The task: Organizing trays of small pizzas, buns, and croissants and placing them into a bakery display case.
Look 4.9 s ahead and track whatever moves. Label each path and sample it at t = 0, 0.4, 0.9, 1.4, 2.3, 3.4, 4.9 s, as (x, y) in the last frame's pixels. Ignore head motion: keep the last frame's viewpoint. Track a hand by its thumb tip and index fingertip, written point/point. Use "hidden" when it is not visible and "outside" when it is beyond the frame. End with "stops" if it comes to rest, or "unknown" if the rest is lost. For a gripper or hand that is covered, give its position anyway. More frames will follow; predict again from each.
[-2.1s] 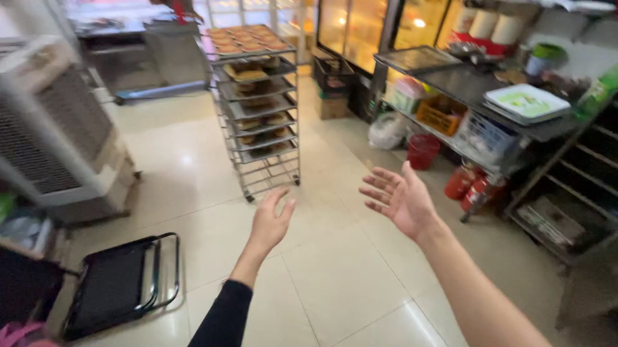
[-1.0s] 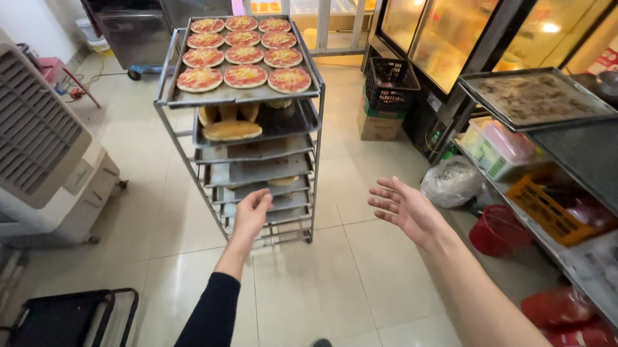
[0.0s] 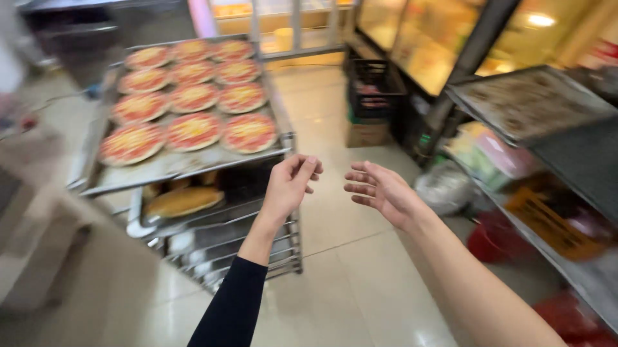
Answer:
left hand: (313, 159)/(319, 167) (439, 148)/(439, 157) (597, 160)/(595, 163) (600, 180)/(586, 171) (549, 146)/(537, 142) outside (608, 124)/(600, 117)
right hand: (367, 162)/(353, 167) (543, 177)/(522, 175) outside outside outside outside outside

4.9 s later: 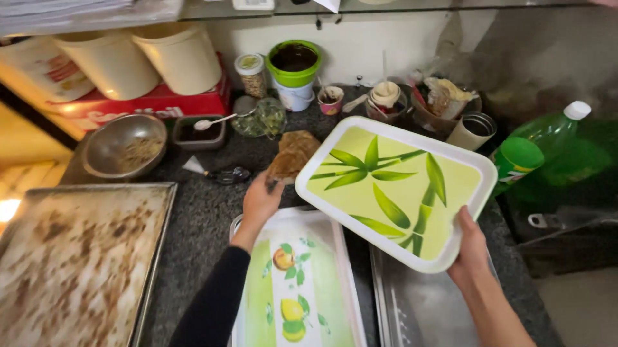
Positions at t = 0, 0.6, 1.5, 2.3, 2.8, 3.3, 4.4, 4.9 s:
green bamboo-print tray: (396, 191) (399, 210) (368, 221) (376, 244) (365, 227) (383, 198) (395, 200) (362, 206)
orange checked cloth: (293, 155) (289, 157) (321, 228) (301, 229) (399, 259) (294, 256) (309, 244) outside
left hand: (283, 181)/(272, 169) (291, 164)/(281, 161) (334, 198)/(328, 186) (306, 190)/(296, 178) (387, 194)/(364, 145) (300, 216)/(280, 188) (305, 224)/(294, 192) (411, 294)/(396, 226)
right hand: (462, 208)/(446, 203) (475, 233)/(457, 230) (447, 229)/(406, 218) (466, 247)/(420, 236) (459, 235)/(421, 217) (465, 217)/(419, 191) (495, 232)/(445, 200) (462, 233)/(419, 212)

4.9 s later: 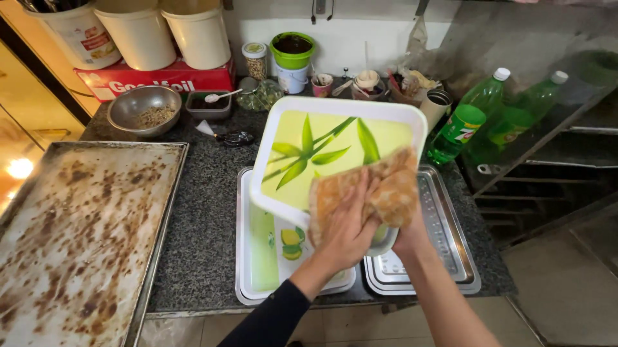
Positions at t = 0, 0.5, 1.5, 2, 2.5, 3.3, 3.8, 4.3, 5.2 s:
white lemon-print trays: (280, 239) (280, 239) (288, 219) (268, 200) (382, 176) (361, 136) stops
green bamboo-print tray: (338, 169) (353, 200) (399, 159) (411, 141) (493, 135) (403, 153) (376, 191) (232, 202) (232, 202)
orange checked cloth: (367, 198) (297, 140) (176, 201) stops
left hand: (377, 216)/(361, 166) (296, 151)/(279, 121) (249, 213)/(233, 218) (227, 200)/(216, 193) (340, 160)/(333, 153) (292, 140)/(313, 148) (309, 207)/(304, 202) (280, 264)/(253, 249) unknown
right hand: (414, 176)/(382, 169) (410, 206)/(389, 196) (482, 176)/(459, 156) (513, 162)/(484, 138) (610, 159)/(569, 126) (501, 147)/(466, 142) (443, 175)/(434, 183) (405, 177)/(403, 164) unknown

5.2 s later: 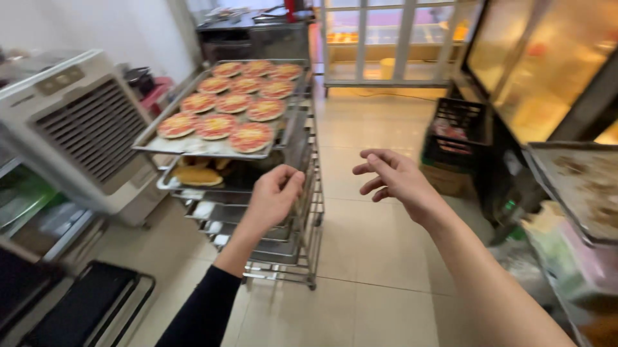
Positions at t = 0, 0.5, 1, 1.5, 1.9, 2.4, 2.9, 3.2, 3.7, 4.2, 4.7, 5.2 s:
small sausage and corn pizza: (250, 137) (250, 137) (242, 144) (258, 116) (373, 121) (617, 187) outside outside outside outside stops
left hand: (301, 175)/(301, 182) (221, 152)/(222, 159) (221, 151)/(227, 163) (237, 130)/(246, 129) (348, 122)/(356, 123) (579, 171)/(580, 174) outside outside outside outside outside outside
right hand: (372, 155)/(364, 154) (281, 131)/(277, 129) (273, 143)/(274, 151) (297, 118)/(291, 122) (412, 131)/(402, 129) outside outside outside outside outside outside outside

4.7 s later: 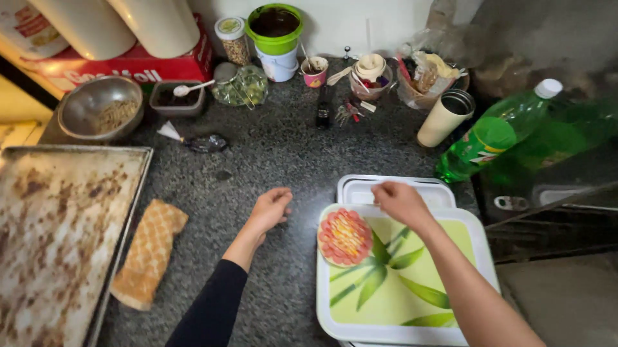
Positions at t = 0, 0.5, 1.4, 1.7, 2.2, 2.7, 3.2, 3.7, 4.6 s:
left hand: (289, 195)/(290, 191) (263, 153)/(266, 154) (252, 143)/(256, 144) (228, 146)/(233, 143) (136, 273)/(145, 254) unknown
right hand: (374, 194)/(377, 204) (323, 125)/(337, 107) (307, 112)/(320, 90) (284, 116)/(296, 107) (177, 193)/(179, 189) outside unknown

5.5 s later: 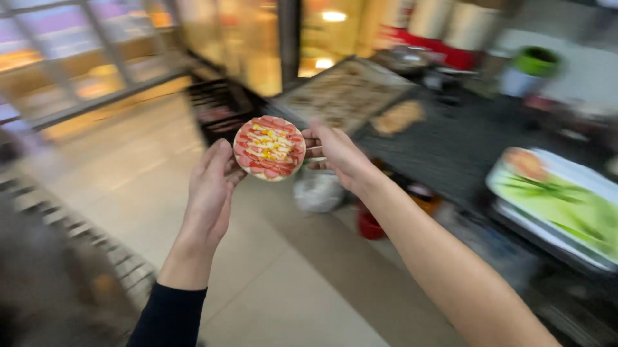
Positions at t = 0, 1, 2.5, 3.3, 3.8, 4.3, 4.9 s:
small sausage and corn pizza: (269, 147) (505, 162) (490, 155) (490, 155) hidden hidden hidden
left hand: (224, 144)/(236, 138) (477, 153)/(474, 155) (455, 158)/(455, 154) (307, 214)/(303, 195) outside outside outside
right hand: (315, 119)/(299, 139) (538, 165)/(520, 171) (529, 152)/(515, 161) (391, 167)/(364, 176) outside outside outside

